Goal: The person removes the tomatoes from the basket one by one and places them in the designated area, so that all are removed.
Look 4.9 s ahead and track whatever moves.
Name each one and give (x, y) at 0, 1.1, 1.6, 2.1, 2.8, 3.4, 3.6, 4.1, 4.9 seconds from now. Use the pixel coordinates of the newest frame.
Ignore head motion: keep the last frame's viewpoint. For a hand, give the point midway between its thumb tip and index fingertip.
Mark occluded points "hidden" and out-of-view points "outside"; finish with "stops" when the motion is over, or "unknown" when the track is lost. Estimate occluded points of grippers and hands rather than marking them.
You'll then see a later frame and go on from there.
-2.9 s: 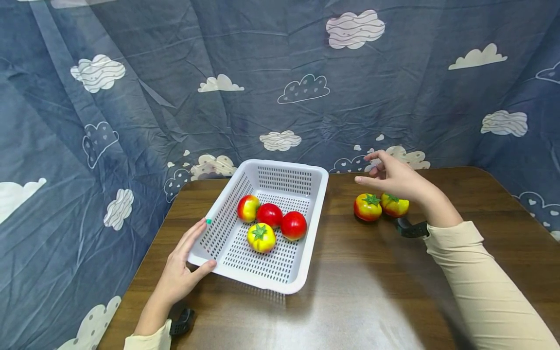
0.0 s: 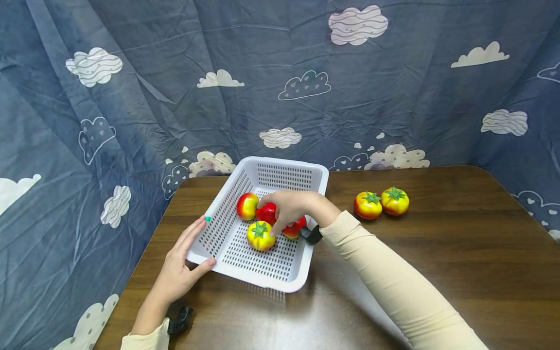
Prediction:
yellow-red tomato with green stem: (261, 236) (257, 237) (256, 237) (258, 231) (268, 225) (279, 217) (281, 215) (284, 212) (302, 204)
right hand: (273, 221) (265, 234) (263, 236) (265, 230) (275, 223) (287, 215) (289, 213) (293, 210) (309, 203)

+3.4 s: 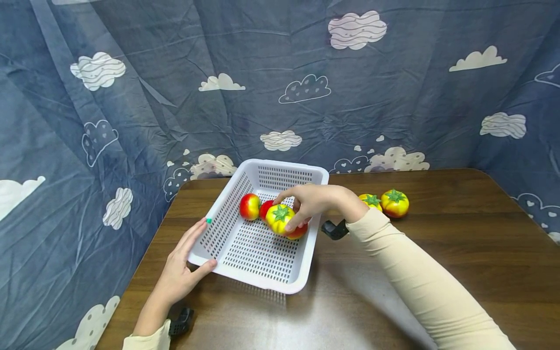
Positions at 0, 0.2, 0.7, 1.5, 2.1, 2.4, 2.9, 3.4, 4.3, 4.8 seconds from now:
yellow-red tomato with green stem: (280, 219) (282, 217) (285, 214) (302, 205) (313, 203) (322, 202) (333, 202) (344, 199) (368, 192) (383, 190)
right hand: (288, 217) (290, 215) (293, 212) (309, 205) (321, 202) (329, 200) (341, 199) (353, 197) (377, 191) (391, 189)

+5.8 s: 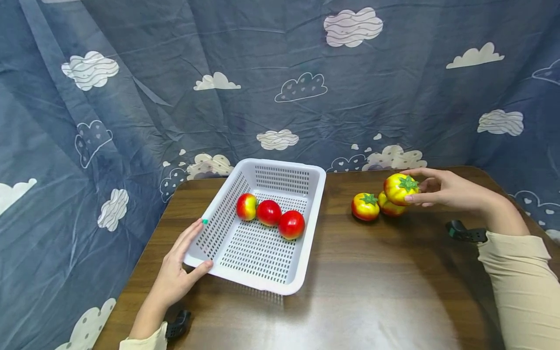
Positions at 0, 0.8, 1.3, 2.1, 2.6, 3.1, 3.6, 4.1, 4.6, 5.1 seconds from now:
yellow-red tomato with green stem: (401, 189) (422, 190) (427, 195) (424, 202) (423, 203) stops
right hand: (413, 186) (432, 188) (435, 192) (430, 197) (429, 197) (428, 198) (430, 200) (433, 199) (438, 189) (425, 182)

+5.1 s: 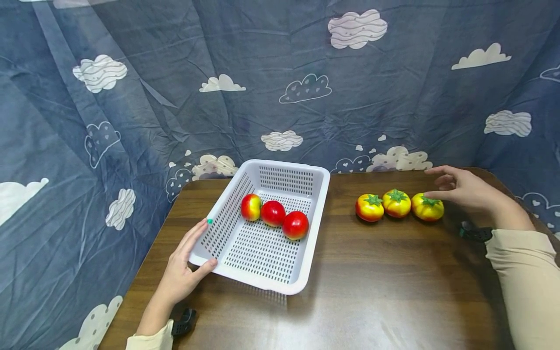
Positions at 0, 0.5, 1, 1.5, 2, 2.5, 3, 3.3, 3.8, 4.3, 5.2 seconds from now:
right hand: (430, 183) (401, 182) (373, 181) (350, 180) (329, 181) (309, 181) (291, 185) (279, 187) (264, 194) (261, 198) (255, 204)

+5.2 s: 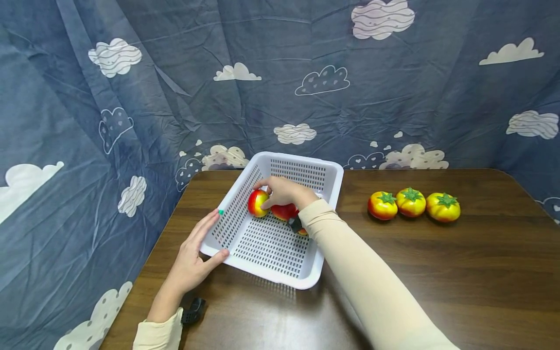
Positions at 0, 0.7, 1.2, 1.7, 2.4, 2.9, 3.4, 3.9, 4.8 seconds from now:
yellow-red tomato with green stem: (259, 203) (256, 207) (257, 206) (257, 206) (258, 201) (266, 197) (276, 194) (286, 194) (305, 197)
right hand: (266, 198) (265, 202) (262, 201) (262, 200) (267, 194) (277, 191) (287, 189) (292, 187) (311, 190)

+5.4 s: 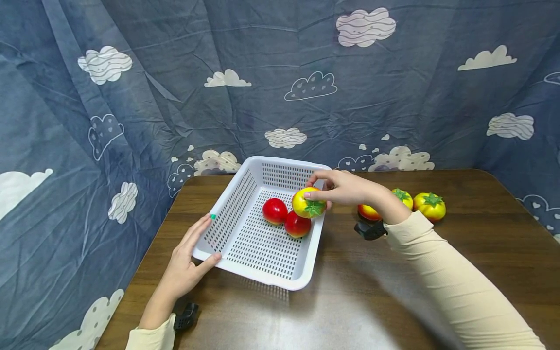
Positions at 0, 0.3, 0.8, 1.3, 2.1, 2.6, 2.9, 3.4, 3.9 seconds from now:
yellow-red tomato with green stem: (309, 202) (316, 202) (329, 205) (340, 211) (357, 232) (372, 241) (373, 240) (370, 237) (369, 238)
right hand: (315, 195) (323, 195) (336, 196) (346, 201) (360, 223) (369, 234) (371, 229) (370, 228) (370, 233)

